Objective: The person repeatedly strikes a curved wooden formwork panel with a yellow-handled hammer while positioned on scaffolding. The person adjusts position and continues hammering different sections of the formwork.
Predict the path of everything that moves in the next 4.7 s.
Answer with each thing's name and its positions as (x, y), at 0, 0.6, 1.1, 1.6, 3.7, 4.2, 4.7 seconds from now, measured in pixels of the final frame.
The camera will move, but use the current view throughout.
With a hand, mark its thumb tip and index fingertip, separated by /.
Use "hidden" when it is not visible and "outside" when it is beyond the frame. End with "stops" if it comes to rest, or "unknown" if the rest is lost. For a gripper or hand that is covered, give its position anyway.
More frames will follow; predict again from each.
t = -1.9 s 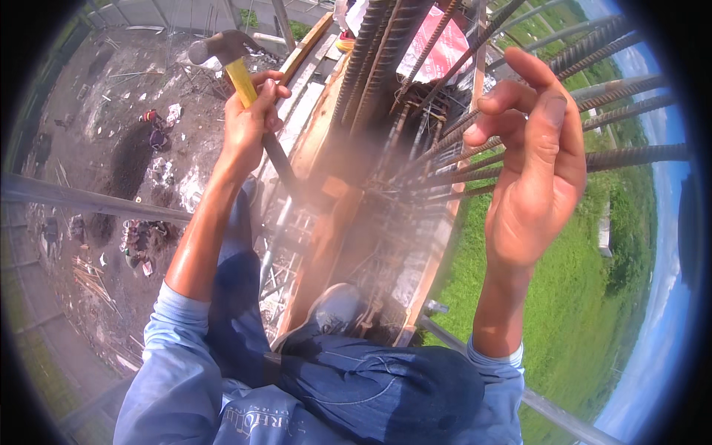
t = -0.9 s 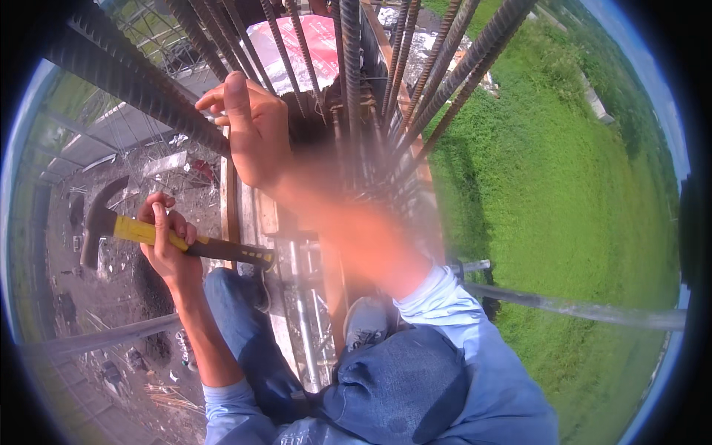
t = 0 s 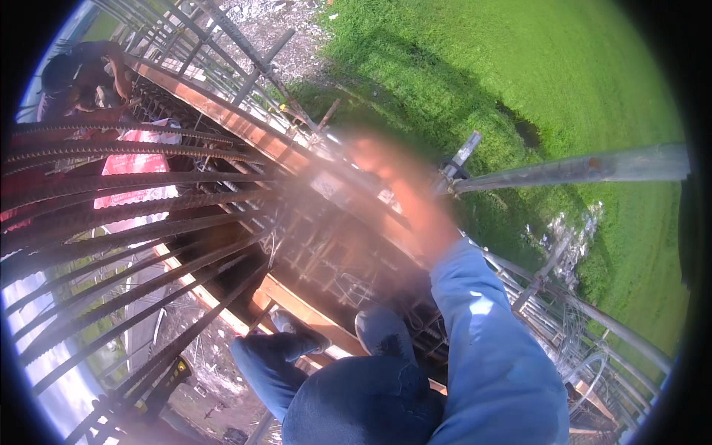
yellow and black claw hammer: (156, 398) (157, 409) (158, 418) (259, 331) (367, 143) (334, 294) (300, 325)
left hand: (106, 414)/(95, 398) (88, 384)/(80, 375) (125, 433)/(113, 420) (253, 322)/(266, 308) (32, 244)/(23, 244) (340, 289)/(316, 269) (293, 300)/(300, 314)
right hand: (344, 147)/(345, 150) (300, 160)/(297, 145) (299, 125)/(306, 121) (299, 367)/(273, 319) (359, 120)/(356, 140) (328, 318)/(323, 290) (337, 194)/(338, 162)

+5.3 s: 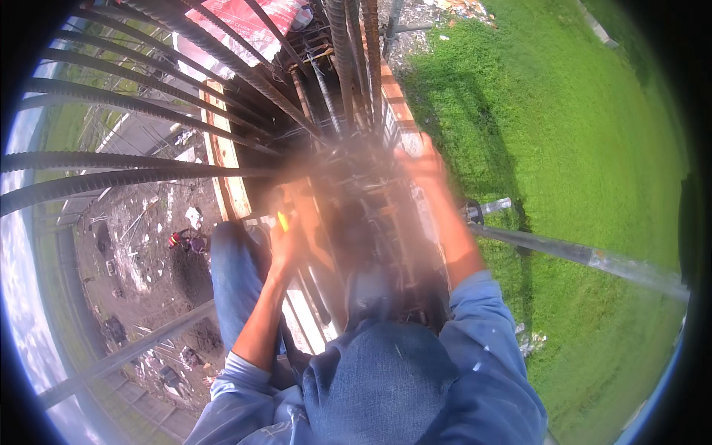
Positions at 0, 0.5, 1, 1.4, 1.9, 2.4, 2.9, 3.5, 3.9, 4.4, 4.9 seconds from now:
yellow and black claw hammer: (290, 243) (300, 236) (302, 237) (303, 225) (303, 62) outside outside outside outside outside (338, 53)
left hand: (295, 210)/(295, 227) (311, 201)/(306, 219) (316, 201)/(312, 215) (327, 187)/(313, 210) (336, 38)/(391, 7) outside outside outside outside outside (360, 52)/(375, 40)
right hand: (403, 152)/(429, 134) (437, 279)/(461, 274) (438, 279)/(460, 277) (448, 300)/(471, 292) (450, 355)/(471, 351) (446, 359)/(466, 353) (449, 354)/(470, 348) (445, 357)/(465, 353) stops

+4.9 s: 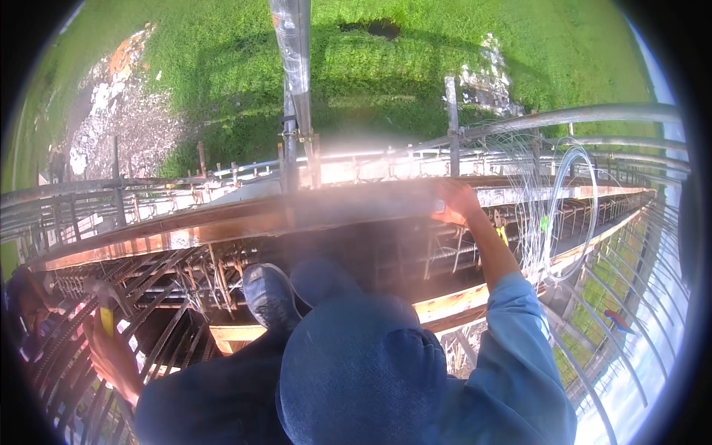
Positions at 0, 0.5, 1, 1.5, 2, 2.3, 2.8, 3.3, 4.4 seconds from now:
yellow and black claw hammer: (111, 343) (258, 226) (224, 194) (168, 135) (102, 3) hidden (182, 11) (172, 62) (282, 305)
left hand: (107, 327)/(98, 311) (272, 215)/(270, 200) (270, 194)/(264, 176) (136, 60)/(149, 43) unknown
right hand: (431, 211)/(434, 188) (423, 212)/(427, 179) (509, 259)/(517, 241) (430, 317)/(423, 314) (449, 278)/(438, 275) (472, 271)/(460, 270) (500, 249)/(490, 253) (517, 252)/(509, 260) (315, 270)/(312, 265)

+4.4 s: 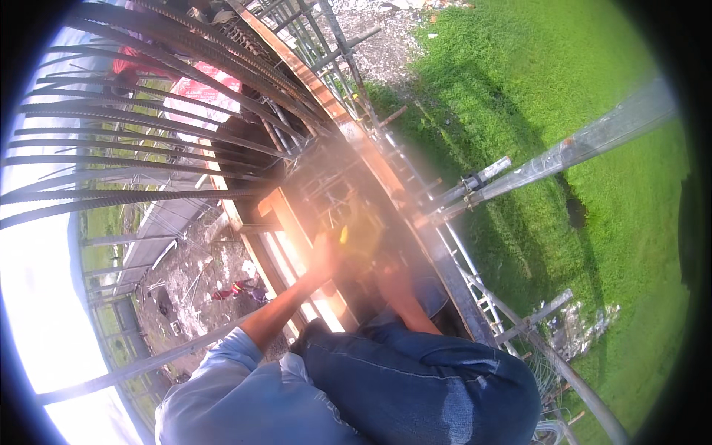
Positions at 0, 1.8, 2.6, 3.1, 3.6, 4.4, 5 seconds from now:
yellow and black claw hammer: (340, 247) (572, 58) (529, 137) (542, 86) (525, 54) (489, 287) (486, 301)
thin metal rod tool with looped end: hidden hidden (523, 322) (508, 320) (511, 330) hidden hidden
right hand: (378, 263)/(381, 258) (507, 355)/(508, 361) (523, 323)/(514, 326) (509, 314)/(505, 314) (511, 329)/(504, 333) (498, 338)/(491, 351) (498, 338)/(489, 346)

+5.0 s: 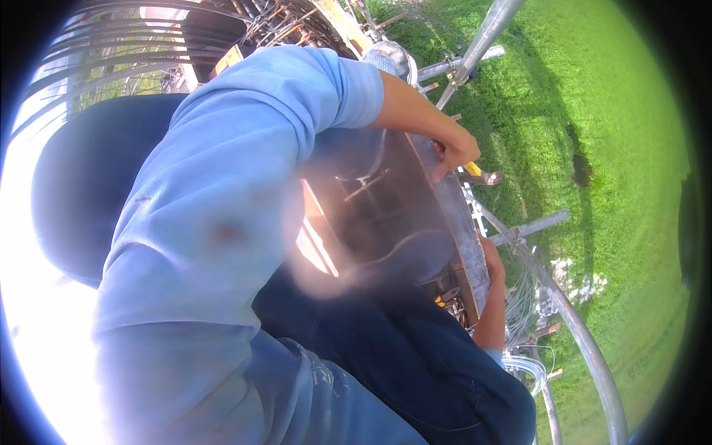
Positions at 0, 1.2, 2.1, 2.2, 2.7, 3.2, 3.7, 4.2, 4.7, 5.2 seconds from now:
yellow and black claw hammer: (458, 159) (433, 172) (473, 132) (472, 117) (461, 141) (467, 152) (492, 166) (467, 125) (456, 149) (473, 142)
thin metal rod tool with looped end: hidden hidden hidden (473, 264) hidden hidden hidden (471, 268) (462, 276) (463, 278)
left hand: (426, 180)/(443, 158) (430, 185)/(463, 186) (472, 148)/(481, 149) (478, 136)/(481, 135) (474, 162)/(478, 157) (481, 175)/(475, 164) (496, 191)/(492, 178) (479, 152)/(475, 138) (466, 173)/(455, 163) (493, 160)/(481, 161)
right hand: (477, 229)/(467, 239) (476, 229)/(471, 240) (488, 231)/(475, 246) (476, 227)/(469, 243) (473, 236)/(469, 261) (473, 234)/(470, 255) (480, 230)/(465, 236) (469, 232)/(460, 249) (460, 235)/(452, 257) (463, 238)/(454, 261)

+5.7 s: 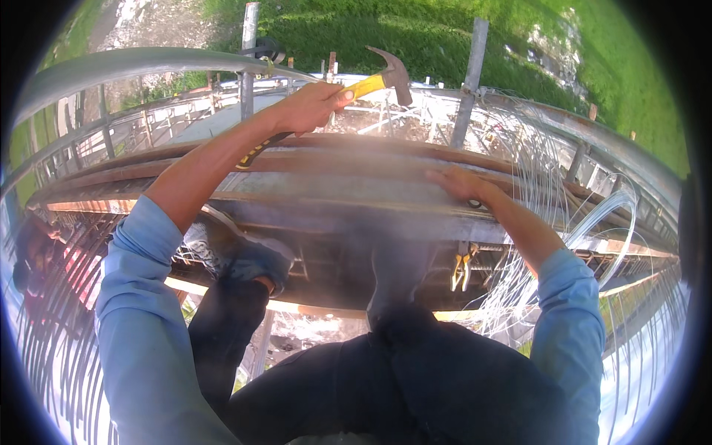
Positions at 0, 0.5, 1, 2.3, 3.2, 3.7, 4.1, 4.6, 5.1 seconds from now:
yellow and black claw hammer: (317, 106) (321, 108) (311, 98) (306, 154) (307, 139) (316, 157) (283, 56) (296, 59) (290, 51)
left hand: (349, 92)/(332, 112) (362, 107)/(350, 108) (329, 86)/(319, 108) (337, 150)/(315, 161) (338, 98)/(317, 120) (357, 133)/(337, 150) (320, 45)/(308, 71) (339, 57)/(322, 80) (336, 53)/(317, 78)
right hand: (426, 172)/(447, 190) (428, 171)/(448, 190) (424, 172)/(443, 190) (416, 175)/(436, 188) (423, 172)/(441, 187) (422, 176)/(440, 190) (425, 174)/(441, 189) (423, 173)/(440, 188) (420, 172)/(433, 182)

